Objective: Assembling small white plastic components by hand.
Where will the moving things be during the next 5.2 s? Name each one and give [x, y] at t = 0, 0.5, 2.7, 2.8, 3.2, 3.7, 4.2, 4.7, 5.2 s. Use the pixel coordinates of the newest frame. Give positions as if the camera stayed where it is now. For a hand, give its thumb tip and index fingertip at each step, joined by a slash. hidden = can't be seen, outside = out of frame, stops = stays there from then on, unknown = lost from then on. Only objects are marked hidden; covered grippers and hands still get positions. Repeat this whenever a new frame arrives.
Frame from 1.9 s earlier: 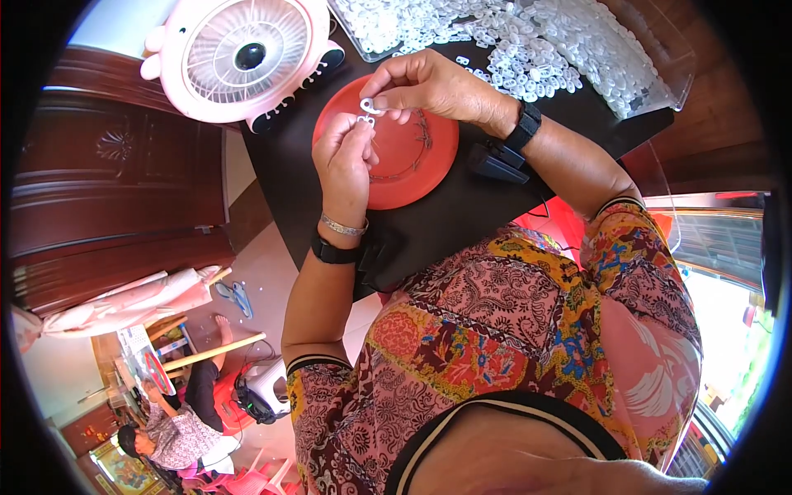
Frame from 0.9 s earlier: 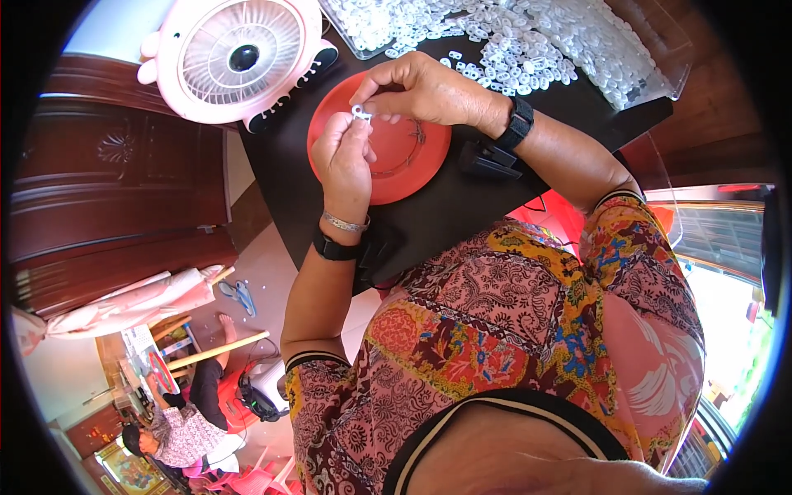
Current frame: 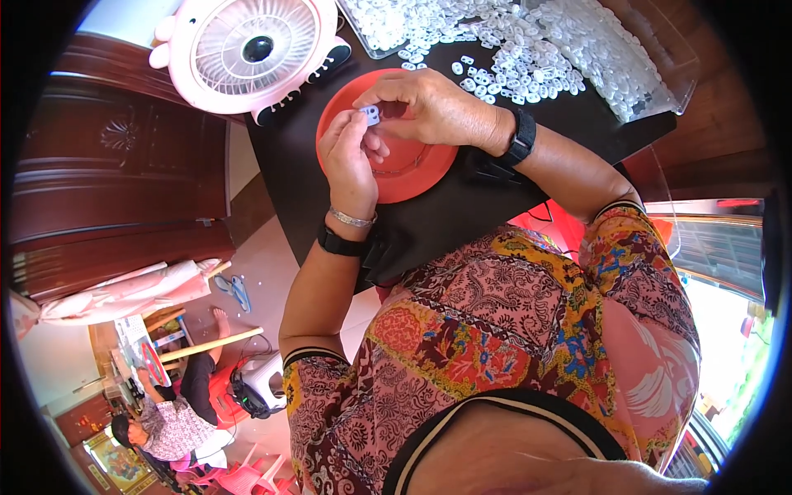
left hand: [358, 113]/[375, 118] [364, 116]/[381, 116] [257, 126]/[288, 112] [248, 120]/[278, 106] [328, 75]/[355, 66] [347, 69]/[364, 76] [320, 93]/[336, 99] [330, 92]/[352, 100] [325, 111]/[344, 116]
right hand: [386, 126]/[368, 108] [386, 125]/[378, 111] outside [498, 6]/outside [437, 78]/[432, 70] [452, 30]/[430, 16] [441, 50]/[438, 45] [439, 28]/[435, 28] [423, 37]/[422, 33]

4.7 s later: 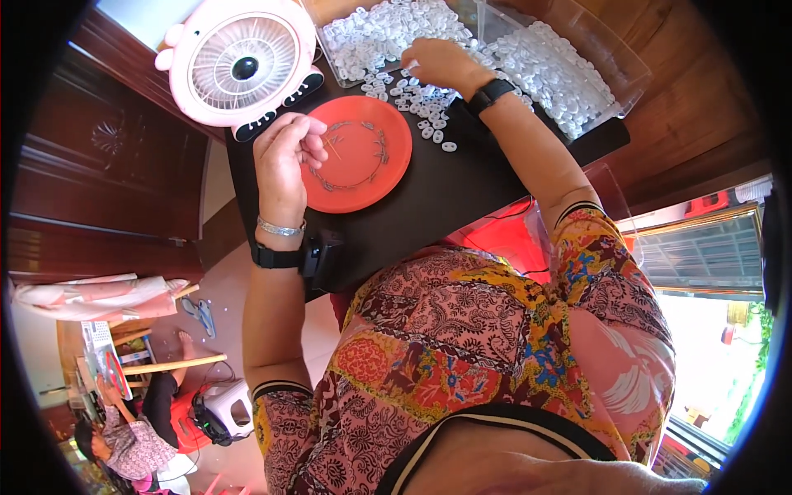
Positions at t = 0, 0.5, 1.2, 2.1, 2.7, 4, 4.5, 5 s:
white plastic clip half: hidden hidden [336, 112] [319, 138] [291, 136] [306, 131] [283, 143] [318, 143]
left hand: [302, 120]/[321, 129] [296, 138]/[313, 145] [312, 133]/[336, 139] [320, 139]/[328, 146] [289, 136]/[301, 142] [305, 131]/[313, 137] [281, 140]/[285, 140] [314, 143]/[328, 151]
right hand: [410, 64]/[407, 64] [395, 73]/[394, 69] [344, 113]/[340, 108] [332, 139]/[331, 136] [355, 131]/[346, 125] [375, 138]/[372, 130] [356, 112]/[346, 114] [342, 115]/[338, 119]

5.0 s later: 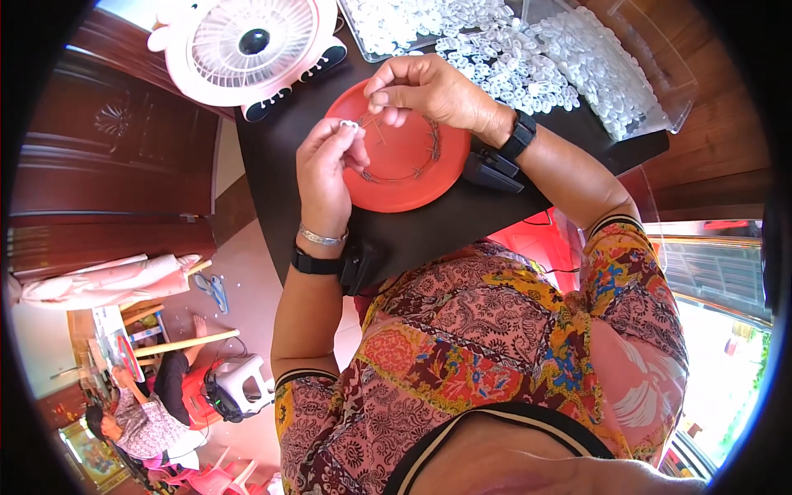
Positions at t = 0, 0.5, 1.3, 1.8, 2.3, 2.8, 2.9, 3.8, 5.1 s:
white plastic clip half: [349, 125] [364, 127] [340, 123] [325, 120] [327, 120] [338, 120] [340, 122] [350, 124] [363, 129]
thin metal pin: [365, 110] [366, 120] [341, 115] [327, 113] [328, 113] [336, 114] [338, 114] [353, 117] [366, 120]
left hand: [344, 125]/[360, 135] [361, 130]/[374, 143] [373, 141]/[378, 153] [324, 123]/[337, 130] [324, 123]/[336, 131] [336, 120]/[348, 134] [338, 122]/[349, 134] [349, 127]/[361, 136] [363, 132]/[373, 140]
right hand: [376, 96]/[371, 99] [370, 114]/[373, 125] [376, 132]/[383, 131] [405, 67]/[402, 66] [440, 53]/[435, 51] [434, 64]/[433, 60] [425, 60]/[422, 55] [395, 104]/[383, 99] [387, 109]/[371, 104]

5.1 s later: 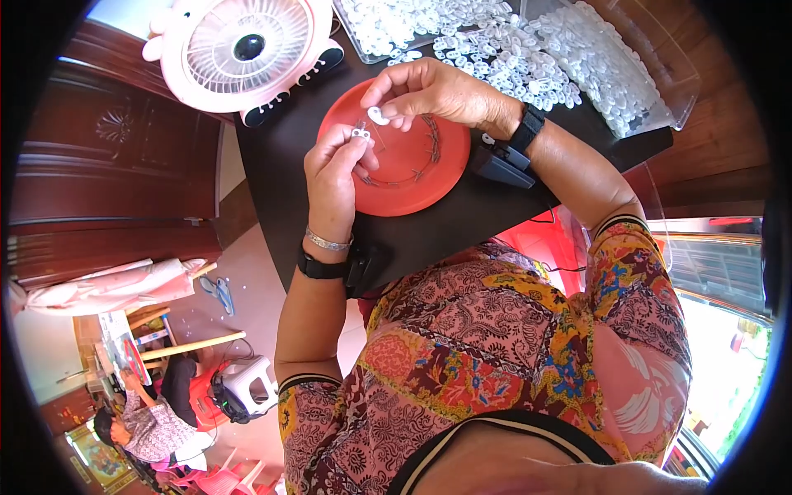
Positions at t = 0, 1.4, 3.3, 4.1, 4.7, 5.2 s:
white oval plastic piece: [377, 115] [372, 114] [369, 121] [365, 131] [364, 128] [356, 125]
right hand: [384, 113]/[367, 108] [378, 107]/[371, 106] [375, 115]/[368, 115] [373, 127]/[368, 129] [372, 123]/[362, 122] [372, 129]/[351, 119]

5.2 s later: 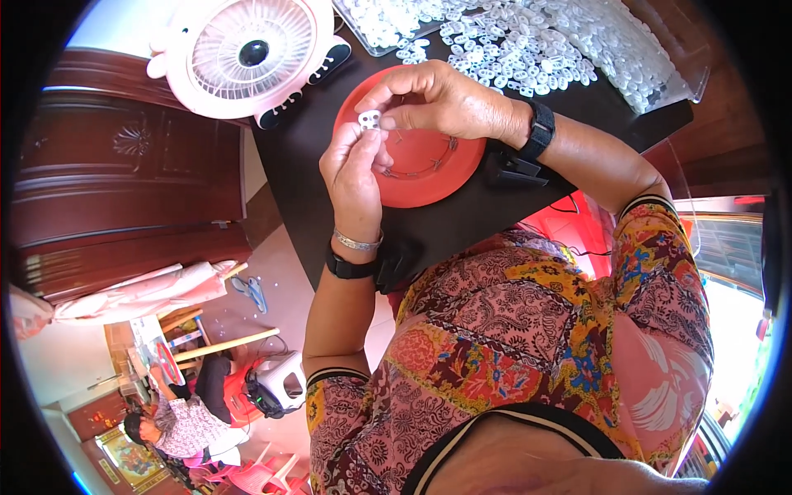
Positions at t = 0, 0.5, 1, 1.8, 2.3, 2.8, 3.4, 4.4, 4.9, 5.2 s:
white plastic clip half: [370, 124] hidden hidden hidden hidden hidden [384, 133] hidden hidden hidden
left hand: [370, 132]/[386, 135] [359, 127]/[382, 129] [365, 131]/[376, 137] [356, 131]/[369, 133] [358, 131]/[372, 136] [361, 132]/[373, 139] [368, 132]/[380, 137] [360, 132]/[374, 142] stops
right hand: [385, 121]/[363, 112] [389, 134]/[365, 118] [391, 140]/[367, 125] [390, 143]/[361, 127] [391, 143]/[362, 126] [389, 143]/[364, 126] [387, 153]/[365, 130] [387, 150]/[363, 132] [391, 144]/[351, 116] [386, 152]/[354, 119]

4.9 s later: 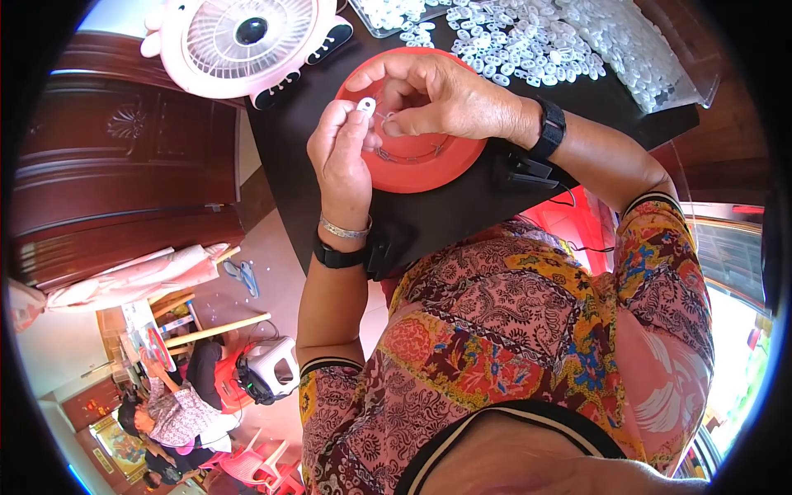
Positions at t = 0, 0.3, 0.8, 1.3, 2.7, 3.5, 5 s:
white oval plastic piece: [366, 106] [370, 107] [378, 111] [377, 111] [384, 112] [386, 116] [358, 107]
left hand: [357, 109]/[369, 119] [360, 111]/[374, 120] [369, 114]/[382, 120] [367, 112]/[381, 122] [370, 115]/[388, 124] [367, 119]/[395, 121] [346, 113]/[369, 120]
right hand: [392, 125]/[352, 94] [387, 133]/[355, 97] [386, 130]/[355, 96] [390, 137]/[360, 104] [392, 139]/[378, 112] [389, 132]/[389, 115] [387, 125]/[393, 128]

